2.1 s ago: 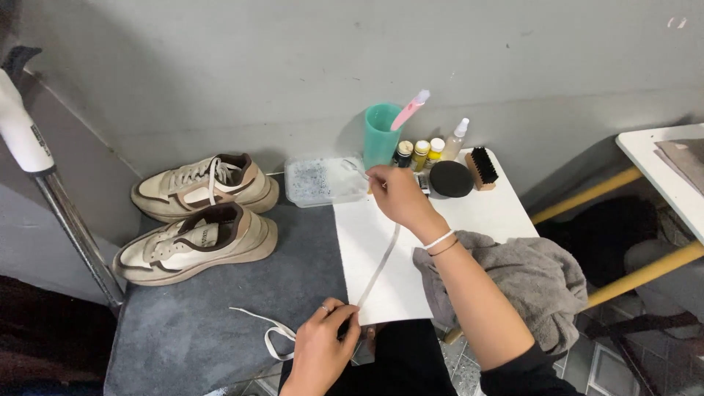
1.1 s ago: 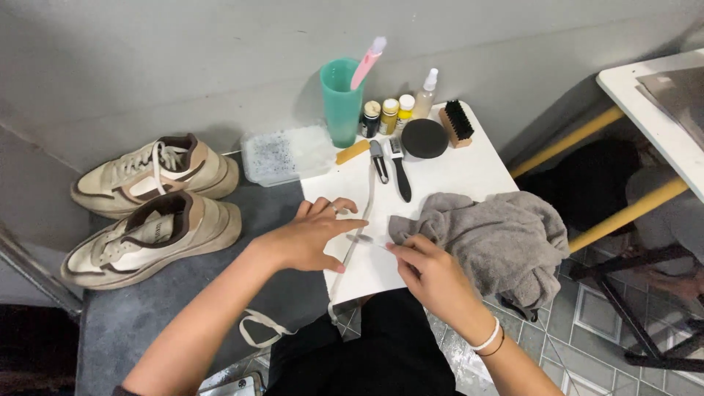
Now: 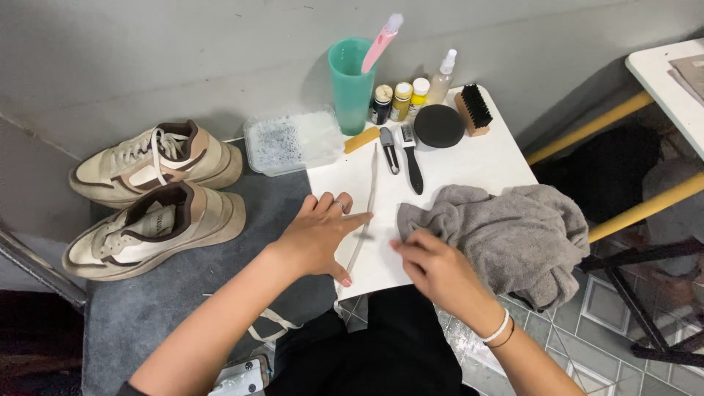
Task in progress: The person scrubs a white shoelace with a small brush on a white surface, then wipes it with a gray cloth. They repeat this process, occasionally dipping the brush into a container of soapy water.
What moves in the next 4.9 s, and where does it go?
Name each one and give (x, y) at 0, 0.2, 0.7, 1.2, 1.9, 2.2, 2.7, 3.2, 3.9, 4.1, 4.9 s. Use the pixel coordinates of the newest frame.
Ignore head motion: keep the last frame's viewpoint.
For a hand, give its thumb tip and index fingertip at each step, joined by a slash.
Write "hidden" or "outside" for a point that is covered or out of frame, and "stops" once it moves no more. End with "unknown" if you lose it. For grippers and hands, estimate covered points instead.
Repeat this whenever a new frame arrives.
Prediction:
small clear-handled toothbrush: (387, 242) (387, 245) (378, 262) (390, 247) (385, 263) (384, 257) (400, 230) (385, 249) (390, 248) (390, 246) (381, 262)
left hand: (347, 287)/(366, 219) (347, 287)/(366, 218) (342, 295)/(371, 212) (341, 299)/(370, 214) stops
right hand: (402, 256)/(395, 256) (402, 259)/(394, 261) (393, 279)/(380, 268) (405, 262)/(393, 249) (398, 276)/(388, 273) (400, 273)/(389, 264) (417, 249)/(409, 245) (402, 263)/(394, 266) (407, 262)/(399, 262) (409, 255)/(402, 258) (398, 269)/(394, 274)

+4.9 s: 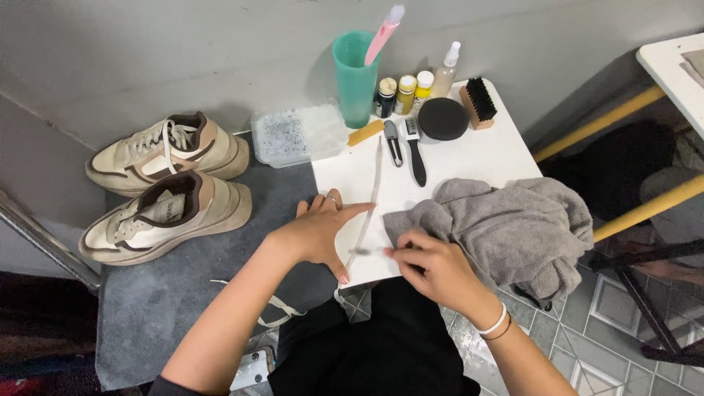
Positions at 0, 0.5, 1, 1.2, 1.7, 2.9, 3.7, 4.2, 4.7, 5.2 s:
small clear-handled toothbrush: (383, 252) (383, 254) (387, 245) (387, 243) (388, 239) (386, 239) (385, 236) (394, 217) (390, 227) (387, 232)
right hand: (398, 259)/(394, 264) (398, 261)/(393, 263) (401, 258)/(397, 261) (401, 258)/(395, 259) (401, 252)/(396, 258) (398, 247)/(391, 251) (400, 244)/(392, 246) (406, 228)/(400, 233) (400, 240)/(397, 244) (399, 247)/(392, 250)

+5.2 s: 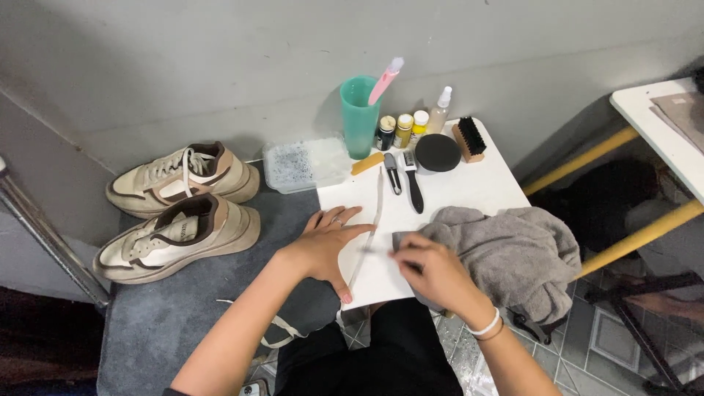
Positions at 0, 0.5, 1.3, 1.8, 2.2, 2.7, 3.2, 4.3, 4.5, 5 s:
small clear-handled toothbrush: (388, 253) (383, 264) (386, 267) (384, 271) (379, 279) (386, 264) (377, 280) (379, 273) (380, 276) (389, 259)
right hand: (400, 268)/(393, 271) (392, 278)/(385, 274) (393, 280)/(387, 275) (394, 284)/(387, 275) (388, 292)/(387, 292) (397, 280)/(392, 278) (388, 290)/(384, 295) (392, 287)/(387, 287) (391, 292)/(388, 294) (398, 275)/(395, 276)

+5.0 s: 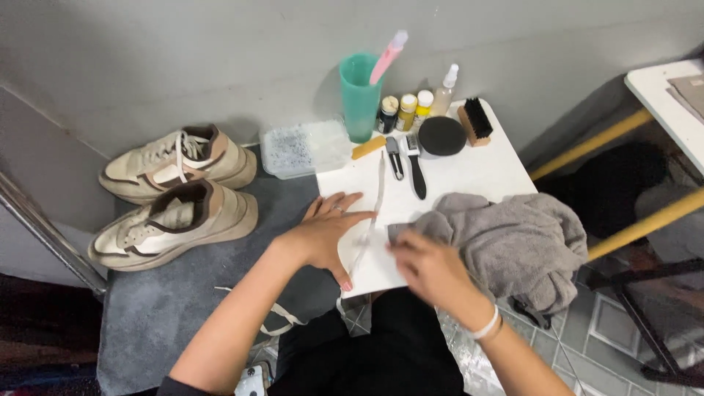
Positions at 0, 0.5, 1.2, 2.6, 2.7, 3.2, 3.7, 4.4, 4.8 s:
small clear-handled toothbrush: (387, 246) (377, 271) (390, 236) (389, 234) (385, 237) (375, 263) (400, 236) (382, 267) (372, 253)
right hand: (397, 263)/(394, 263) (390, 282)/(387, 288) (401, 251)/(396, 253) (400, 246)/(395, 249) (396, 250)/(392, 253) (389, 269)/(385, 275) (409, 245)/(402, 243) (397, 280)/(391, 283) (386, 266)/(378, 268)

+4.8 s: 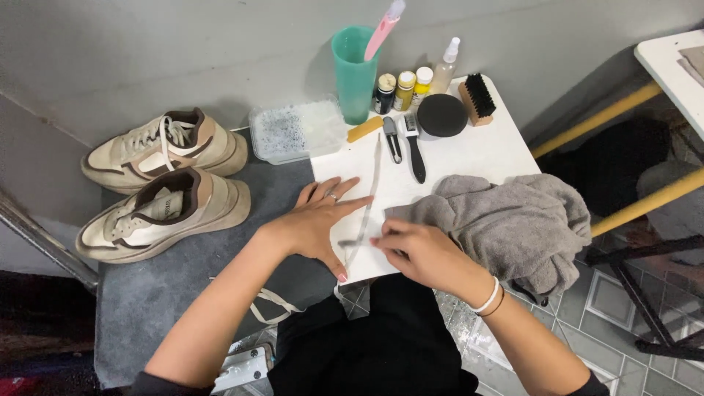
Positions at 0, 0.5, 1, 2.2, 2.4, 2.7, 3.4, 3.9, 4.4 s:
small clear-handled toothbrush: (371, 241) (382, 157) (356, 123) (370, 130) (363, 136) (359, 129) (337, 120) (386, 170) (391, 222)
right hand: (386, 253)/(378, 256) (395, 166)/(383, 156) (371, 127)/(357, 123) (388, 138)/(362, 130) (383, 143)/(360, 135) (376, 140)/(358, 127) (346, 127)/(343, 130) (403, 184)/(389, 174) (409, 238)/(397, 232)

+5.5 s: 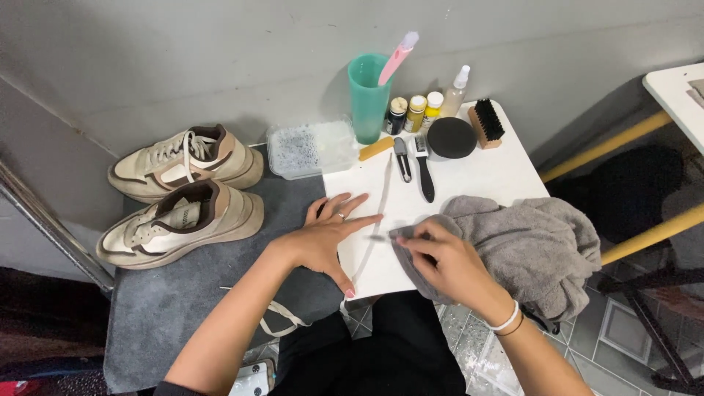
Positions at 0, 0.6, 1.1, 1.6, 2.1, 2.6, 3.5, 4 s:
small clear-handled toothbrush: (397, 241) (395, 244) (401, 233) (402, 235) (390, 260) (385, 274) (392, 261) (384, 271)
right hand: (415, 256)/(404, 252) (412, 258)/(400, 254) (415, 247)/(403, 243) (415, 253)/(404, 244) (407, 274)/(398, 272) (400, 288)/(387, 276) (408, 279)/(396, 275) (405, 286)/(393, 282)

